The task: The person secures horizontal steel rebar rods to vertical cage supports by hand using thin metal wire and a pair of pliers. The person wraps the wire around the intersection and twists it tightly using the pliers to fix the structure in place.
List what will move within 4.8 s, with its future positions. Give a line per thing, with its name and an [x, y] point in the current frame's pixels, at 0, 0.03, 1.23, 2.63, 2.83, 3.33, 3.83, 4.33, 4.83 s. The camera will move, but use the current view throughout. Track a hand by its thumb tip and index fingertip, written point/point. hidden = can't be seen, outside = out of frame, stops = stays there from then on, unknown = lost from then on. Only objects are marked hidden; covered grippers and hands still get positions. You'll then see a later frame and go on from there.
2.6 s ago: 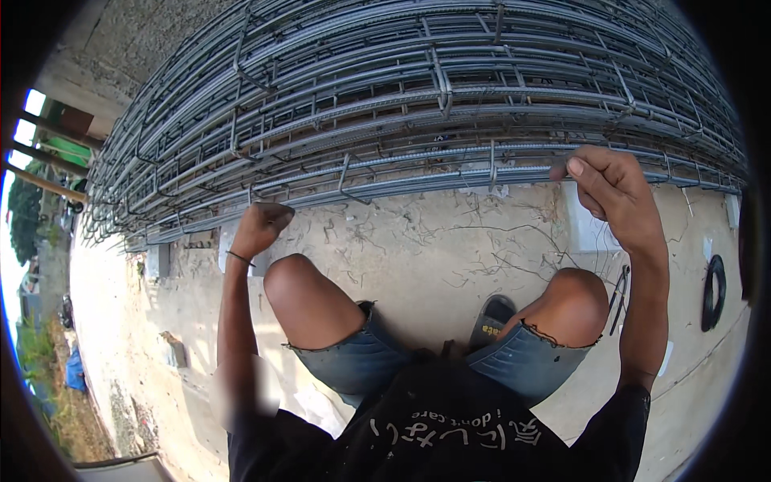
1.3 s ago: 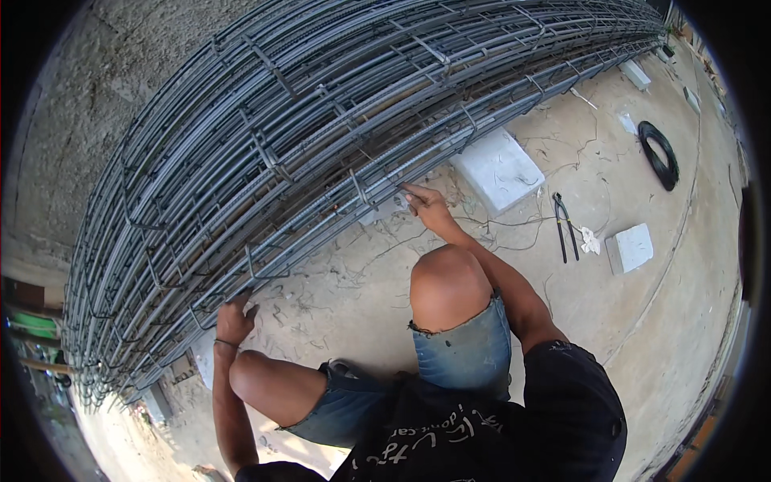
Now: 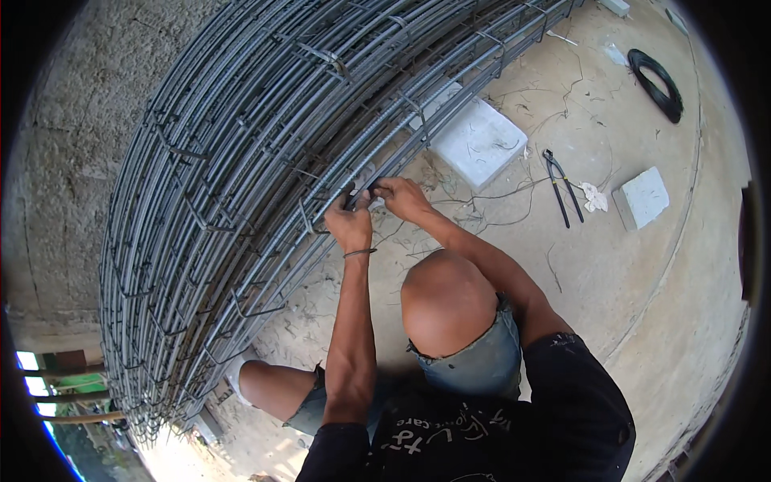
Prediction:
left hand: [364, 192]/[352, 187] [364, 191]/[353, 187] [365, 193]/[363, 197] [370, 188]/[369, 183] [370, 188]/[368, 182] [369, 188]/[365, 181] stops
right hand: [381, 192]/[375, 188] [380, 193]/[375, 190] [365, 172]/[363, 161] [370, 176]/[372, 171] [380, 173]/[390, 166] [374, 171]/[383, 157] [407, 179]/[414, 205] [394, 183]/[392, 202] [554, 196]/[563, 188]

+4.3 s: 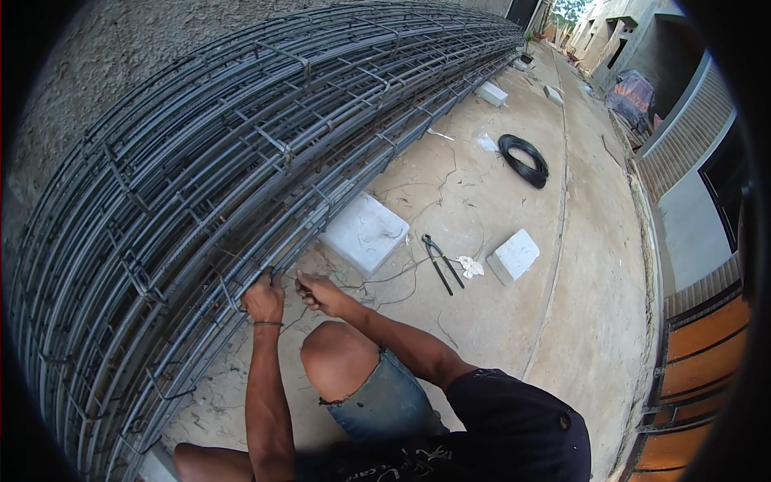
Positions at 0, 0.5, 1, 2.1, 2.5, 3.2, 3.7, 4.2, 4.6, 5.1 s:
length of thin tie wire: [404, 296] [404, 296] [398, 292] [174, 363] [246, 316] [269, 303] [243, 306] [239, 305] [245, 304] [245, 300]
left hand: [279, 275]/[268, 269] [281, 274]/[269, 267] [315, 301]/[311, 293] [281, 261]/[297, 256] [254, 306]/[236, 291] [252, 298]/[230, 281] [250, 305]/[228, 284] [230, 319]/[226, 298] [233, 303]/[229, 296] [239, 308]/[235, 303]
right hand: [299, 271]/[296, 289] [438, 272]/[445, 265] [413, 258]/[419, 258] [348, 280]/[338, 272] [363, 268]/[360, 270] [325, 285]/[325, 282] [273, 291]/[270, 288] [261, 291]/[258, 291] [258, 296]/[254, 295] [262, 288]/[261, 290]

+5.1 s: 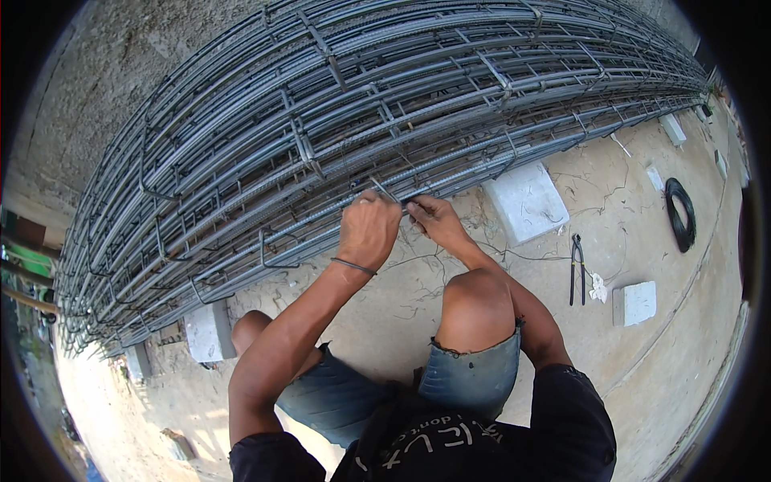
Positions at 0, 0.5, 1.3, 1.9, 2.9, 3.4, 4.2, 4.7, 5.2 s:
length of thin tie wire: [405, 208] [419, 210] [412, 214] [428, 218] [398, 208] [400, 238] [401, 236] [405, 237] [399, 218]
left hand: [384, 215]/[381, 209] [390, 197]/[395, 172] [406, 213]/[395, 182] [404, 205]/[392, 188] [396, 195]/[394, 192] [392, 235]/[395, 218] [385, 216]/[384, 218] [391, 205]/[383, 210] [376, 181]/[378, 182]
right hand: [410, 206]/[408, 208] [430, 210]/[424, 210] [420, 210]/[415, 211] [438, 231]/[434, 231] [401, 205]/[406, 205] [398, 201]/[393, 213] [399, 200]/[393, 210] stops

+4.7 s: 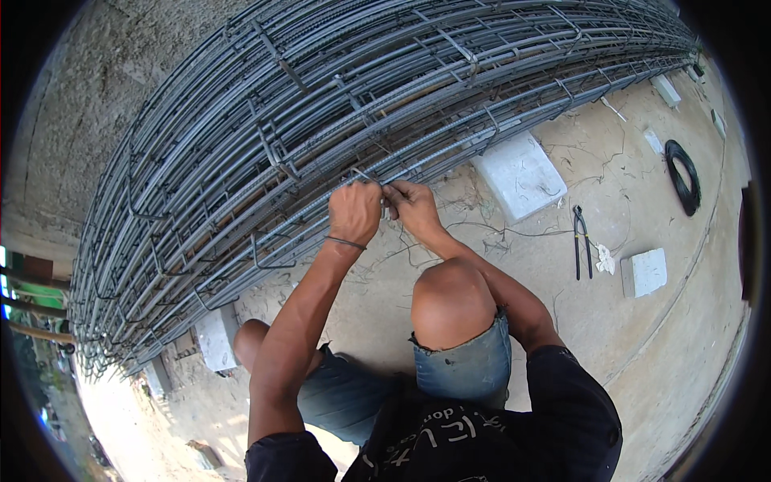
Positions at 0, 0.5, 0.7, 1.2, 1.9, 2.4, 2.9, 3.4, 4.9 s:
length of thin tie wire: [394, 227] [385, 207] [380, 204] [381, 204] [406, 203] [395, 198] [431, 183] [448, 202] [415, 204]
left hand: [375, 196]/[368, 202] [358, 174]/[360, 175] [354, 187]/[351, 180] [369, 199]/[348, 192] [391, 186]/[381, 173] [400, 197]/[370, 178] [382, 175]/[381, 170] [383, 159]/[384, 151] [388, 203]/[370, 177]
right hand: [386, 189]/[383, 200] [386, 193]/[384, 196] [382, 197]/[379, 198] [382, 198]/[380, 201] [401, 199]/[399, 196] [402, 193]/[405, 193] [410, 168]/[398, 169] [397, 208]/[396, 207] [478, 216]/[470, 202]

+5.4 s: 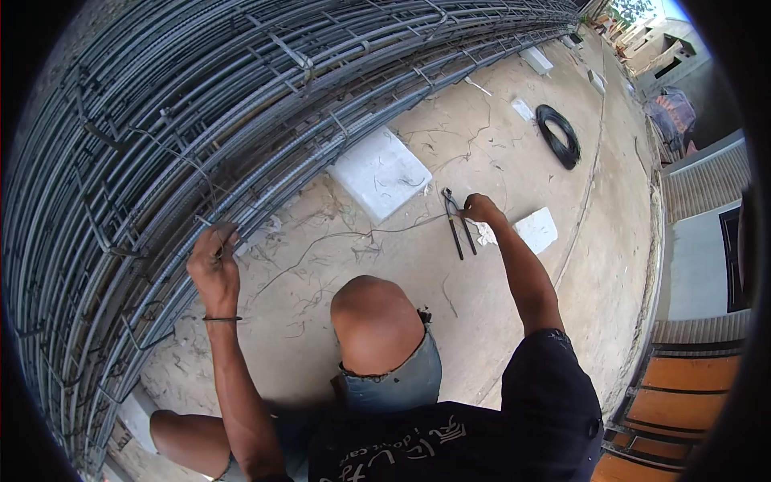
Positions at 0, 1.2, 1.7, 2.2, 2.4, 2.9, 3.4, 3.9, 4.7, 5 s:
long-handled black pliers: [457, 222] [351, 157] [286, 199] [285, 189] [300, 182] [313, 206] [308, 221] [317, 221] [320, 196] [331, 186]
length of thin tie wire: [207, 183] [232, 220] [232, 220] [232, 220] [232, 220] [234, 228] [228, 229] [222, 198] [239, 225] [264, 211]
left hand: [231, 237]/[231, 225] [262, 257]/[268, 244] [289, 224]/[294, 202] [288, 216]/[295, 191] [290, 213]/[301, 192] [264, 226]/[287, 191] [247, 232]/[256, 185] [250, 210]/[270, 227] [266, 189]/[283, 200] [276, 185]/[293, 184]
right hand: [456, 216]/[466, 211] [430, 183]/[376, 150] [324, 221]/[284, 185] [321, 195]/[278, 170] [335, 187]/[314, 172] [339, 221]/[336, 229] [338, 243]/[330, 248] [310, 149]/[285, 119] [347, 209]/[316, 164] [352, 199]/[362, 171]

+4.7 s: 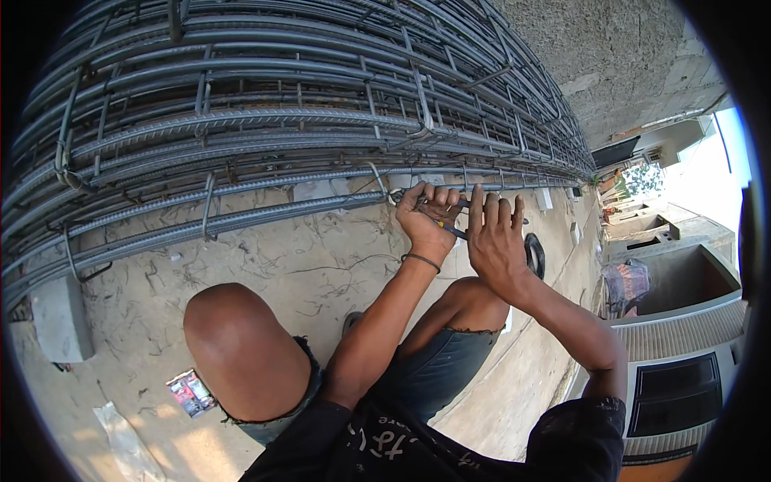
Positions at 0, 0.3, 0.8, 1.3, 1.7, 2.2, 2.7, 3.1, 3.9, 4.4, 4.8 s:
long-handled black pliers: [449, 213] [444, 211] [438, 216] [450, 226] [451, 192] [450, 206] [453, 212] [454, 205] [449, 210] [456, 198] [450, 233]
left hand: [417, 183]/[426, 199] [417, 185]/[430, 193] [418, 190]/[426, 195] [426, 191]/[431, 206] [429, 175]/[437, 186] [429, 185]/[442, 178] [426, 173]/[429, 197] [430, 181]/[436, 188] [428, 179]/[443, 174] [432, 170]/[437, 183] [427, 187]/[438, 194]
right hand: [471, 232]/[482, 196] [460, 228]/[473, 215] [443, 234]/[453, 225] [463, 259]/[472, 244] [478, 217]/[480, 181] [468, 228]/[480, 218] [483, 228]/[490, 198] [477, 217]/[492, 214] [484, 212]/[486, 204] [487, 210]/[488, 184] [460, 265]/[463, 261]

